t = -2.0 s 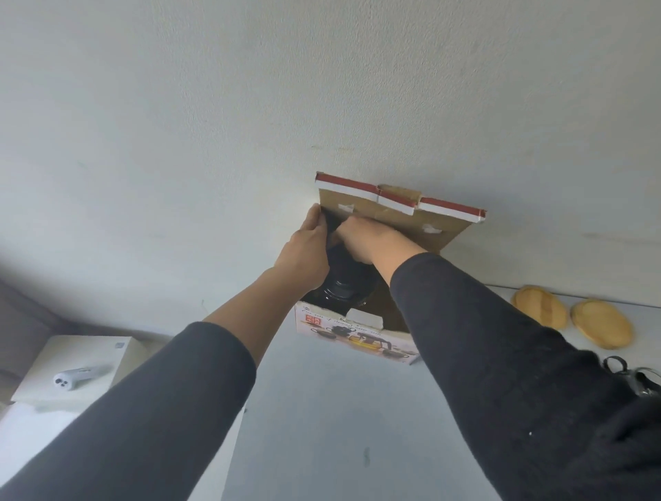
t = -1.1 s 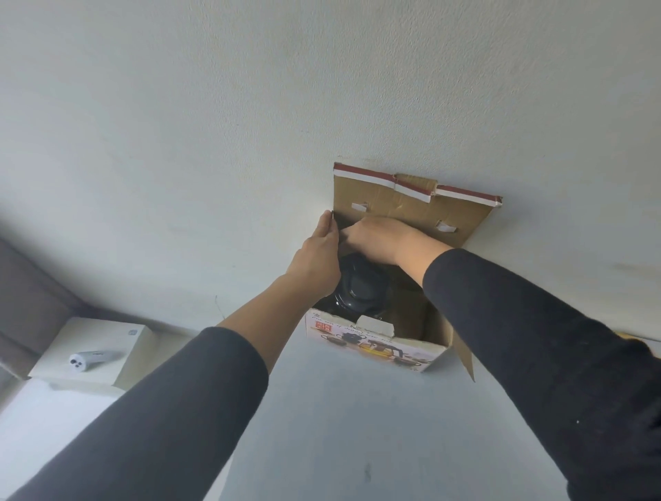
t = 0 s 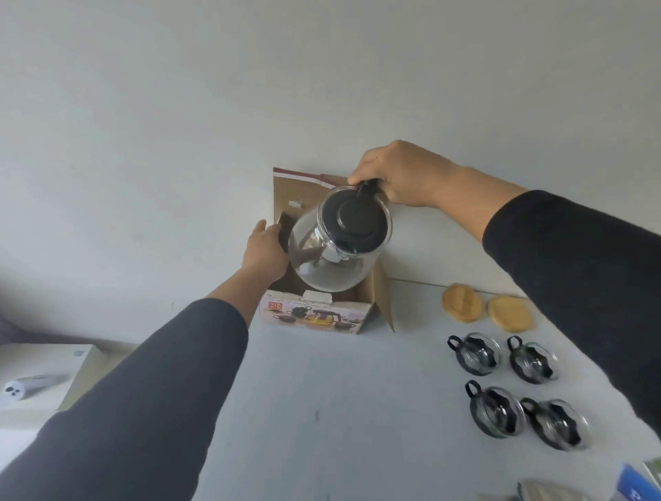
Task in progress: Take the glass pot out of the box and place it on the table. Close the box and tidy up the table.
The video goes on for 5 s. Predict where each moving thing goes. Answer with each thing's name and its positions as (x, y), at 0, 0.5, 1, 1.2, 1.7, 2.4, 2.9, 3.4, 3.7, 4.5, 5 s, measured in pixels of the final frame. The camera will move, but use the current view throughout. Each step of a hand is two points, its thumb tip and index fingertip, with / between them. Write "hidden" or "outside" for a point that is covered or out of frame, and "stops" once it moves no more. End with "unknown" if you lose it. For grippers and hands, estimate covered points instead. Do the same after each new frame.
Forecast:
glass pot with black lid: (341, 236) (409, 278) (440, 336) (439, 337) (435, 340) (438, 350) (439, 342) stops
left hand: (288, 252)/(277, 225) (317, 309)/(294, 268) (390, 414)/(367, 377) (406, 427)/(372, 383) (408, 437)/(377, 379) (408, 439)/(376, 376) (408, 436)/(377, 378) (411, 399)/(389, 358) (400, 342)/(386, 322) (294, 250)/(288, 225) (288, 240)/(291, 204)
right hand: (380, 181)/(351, 186) (486, 260)/(457, 254) (512, 343)/(493, 336) (494, 354)/(486, 350) (475, 363)/(475, 359) (453, 386)/(462, 375) (447, 376)/(475, 392) (488, 341)/(510, 370) (473, 308)/(484, 330) unknown

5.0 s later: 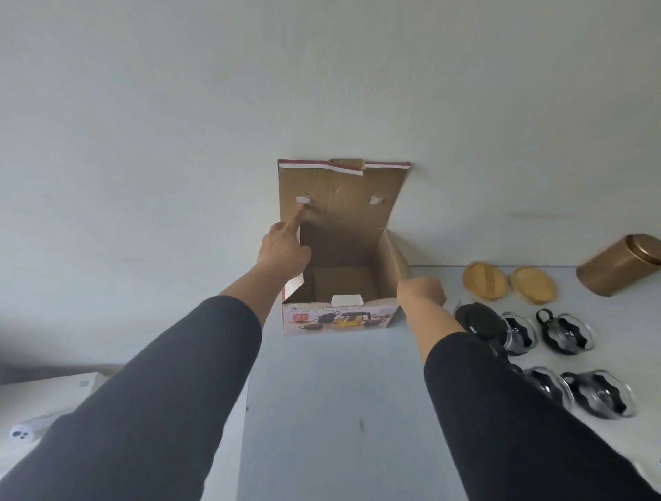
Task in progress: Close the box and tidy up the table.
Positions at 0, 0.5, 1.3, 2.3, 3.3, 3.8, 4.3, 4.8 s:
red cardboard box: (341, 281) (316, 280) (321, 289) (323, 292) (319, 291) (319, 289) (317, 285) (316, 283)
left hand: (302, 243)/(299, 203) (265, 250)/(271, 201) (280, 242)/(278, 202) (270, 253)/(272, 265) (324, 312)/(305, 306) (323, 327)/(317, 320) (321, 322)/(321, 320) (323, 308)/(310, 315)
right hand: (404, 283)/(410, 293) (394, 282)/(390, 283) (355, 270)/(365, 228) (376, 268)/(400, 255) (376, 302)/(374, 286) (380, 298)/(375, 292) (379, 298)/(376, 296) (379, 303)/(376, 304)

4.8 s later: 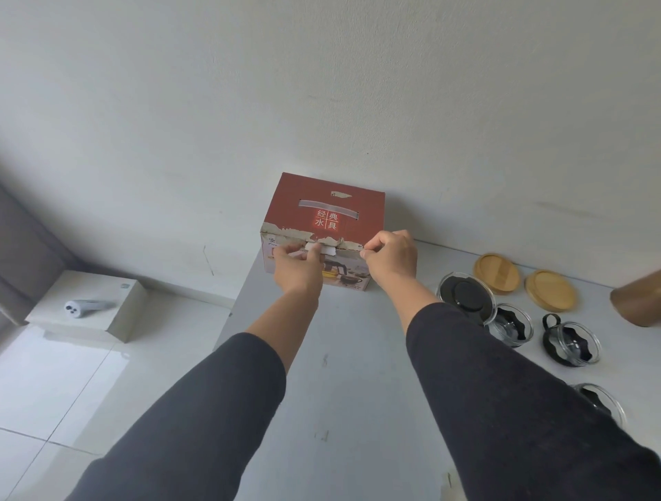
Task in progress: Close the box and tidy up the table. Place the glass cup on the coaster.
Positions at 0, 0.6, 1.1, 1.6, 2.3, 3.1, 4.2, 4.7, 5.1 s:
round wooden coaster: (552, 289) (552, 289) (552, 289) (552, 289) (552, 289) (561, 285) (643, 345) (648, 350) outside
left hand: (314, 241)/(301, 244) (318, 240)/(310, 212) (330, 233)/(317, 209) (457, 227)/(449, 208) (563, 291)/(555, 265) (526, 299)/(535, 258) (569, 318)/(546, 295) (567, 321)/(548, 302) (553, 313)/(534, 290)
right hand: (369, 252)/(366, 252) (366, 249)/(358, 228) (367, 240)/(367, 216) (508, 235)/(508, 215) (609, 305)/(602, 284) (542, 304)/(555, 273) (593, 357)/(619, 322) (584, 360)/(610, 325) (607, 335)/(611, 307)

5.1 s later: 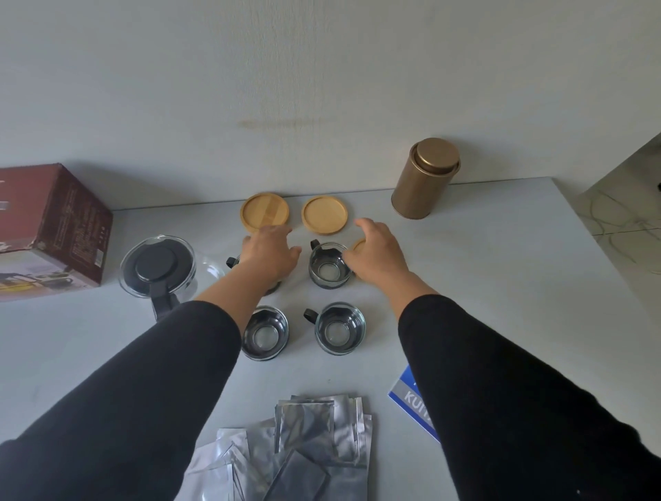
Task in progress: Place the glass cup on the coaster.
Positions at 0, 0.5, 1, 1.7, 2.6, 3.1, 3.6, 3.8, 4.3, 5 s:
glass cup with black handle: (330, 264) (326, 257) (317, 202) (318, 201) (322, 207) stops
glass cup with black handle: (258, 277) (258, 277) (258, 277) (258, 277) (258, 277) (258, 277) (258, 277) (258, 277) (265, 264) (323, 263)
round wooden coaster: (364, 254) (351, 256) (351, 256) (351, 256) (362, 258) (314, 266) (307, 277) (304, 282) stops
left hand: (298, 243)/(287, 223) (285, 268)/(268, 235) (284, 265)/(265, 232) (280, 264)/(263, 234) (284, 280)/(264, 246) (279, 284)/(264, 247) (275, 290)/(239, 251) (285, 318)/(231, 271) (287, 344)/(228, 286) (287, 341)/(239, 291)
right hand: (348, 248)/(357, 216) (314, 272)/(328, 230) (307, 215)/(316, 178) (308, 214)/(318, 181) (350, 267)/(383, 240) (305, 278)/(335, 235) (287, 258)/(301, 220) (247, 281)/(260, 229) (253, 279)/(269, 228) (312, 270)/(331, 228)

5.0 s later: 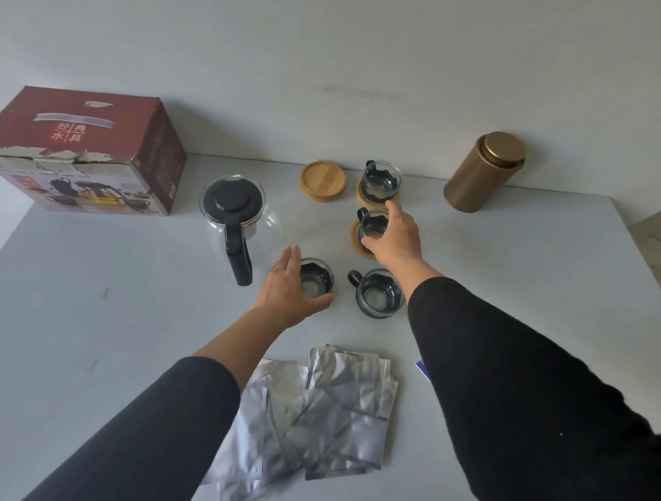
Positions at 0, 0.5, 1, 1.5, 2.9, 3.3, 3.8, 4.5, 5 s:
glass cup with black handle: (313, 280) (313, 280) (313, 280) (313, 280) (311, 281) (314, 271) (327, 186) (326, 167) (325, 168)
striped round wooden coaster: (323, 179) (323, 179) (323, 179) (317, 178) (316, 233) stops
left hand: (333, 293)/(295, 241) (333, 294)/(295, 240) (330, 299)/(303, 243) (327, 301)/(303, 244) (320, 309)/(283, 263) (324, 286)/(298, 252) (333, 202)/(309, 174) (328, 181)/(308, 157) (324, 184)/(300, 163)
right hand: (363, 236)/(388, 200) (360, 216)/(386, 183) (319, 200)/(341, 165) (307, 191)/(325, 165) (329, 234)/(326, 227) (334, 248)/(335, 250) (356, 177)/(351, 182) (356, 142)/(339, 157) (356, 140)/(349, 153)

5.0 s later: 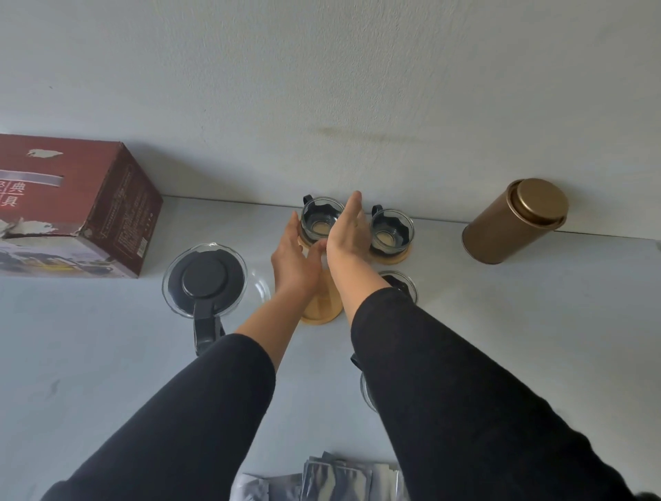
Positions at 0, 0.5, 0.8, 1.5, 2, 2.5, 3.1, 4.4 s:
glass pot with black lid: (212, 285) (212, 285) (212, 285) (212, 285) (212, 285) (212, 285) (212, 285) (231, 252)
glass cup with black handle: (368, 387) (368, 387) (368, 387) (351, 357) (318, 300) (318, 291) stops
left hand: (320, 240)/(292, 213) (332, 330)/(336, 314) (330, 379)/(328, 352) (324, 396)/(296, 350) (322, 395)/(298, 347) (325, 394)/(298, 346) (312, 393)/(292, 352) (169, 269)/(168, 227)
right hand: (359, 192)/(351, 200) (404, 316)/(448, 292) (374, 420)/(444, 368) (323, 378)/(366, 338) (289, 315)/(337, 286) (294, 306)/(344, 276) (317, 327)/(353, 302) (215, 272)/(275, 232)

